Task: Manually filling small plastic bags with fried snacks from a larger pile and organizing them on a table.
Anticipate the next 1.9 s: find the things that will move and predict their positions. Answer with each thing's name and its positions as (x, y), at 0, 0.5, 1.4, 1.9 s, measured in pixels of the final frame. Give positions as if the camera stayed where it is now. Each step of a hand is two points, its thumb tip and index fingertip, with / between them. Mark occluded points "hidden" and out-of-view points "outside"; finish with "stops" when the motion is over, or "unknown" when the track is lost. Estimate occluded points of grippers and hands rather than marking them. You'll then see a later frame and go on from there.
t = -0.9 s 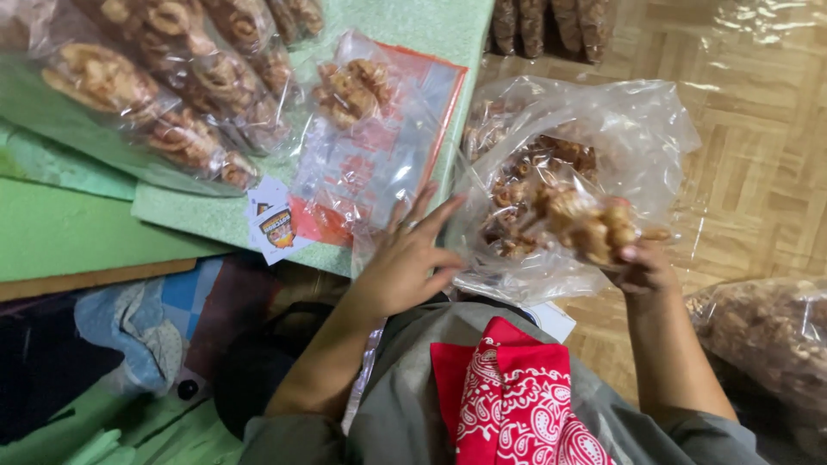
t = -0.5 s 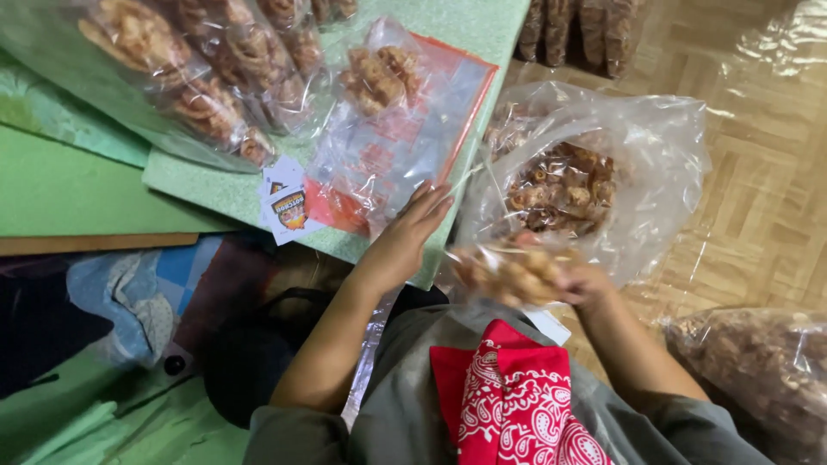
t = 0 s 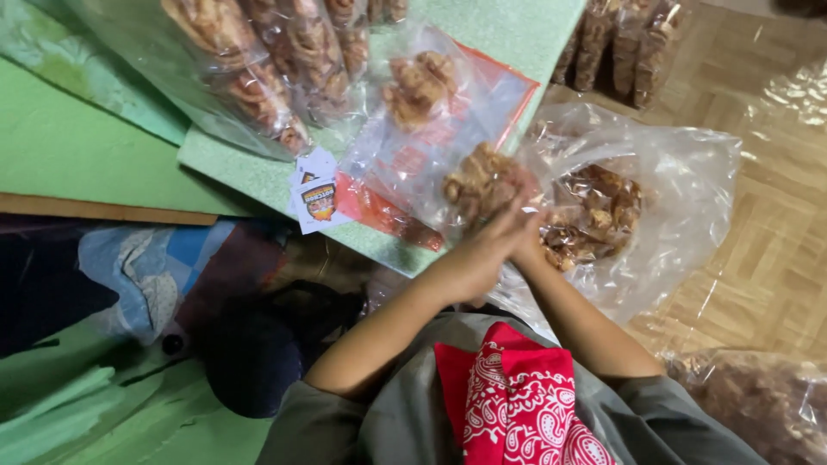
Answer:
handful of fried snacks: (481, 185) (461, 193) (398, 124) (402, 118)
small clear plastic bag partly filled with snacks: (424, 127) (420, 131) (413, 103) (416, 93)
left hand: (499, 259)/(540, 221) (373, 144)/(379, 154) (432, 221)/(412, 186) (418, 204)/(371, 144)
right hand: (484, 227)/(506, 177) (475, 237)/(470, 182) (387, 159)/(408, 109) (388, 167)/(443, 104)

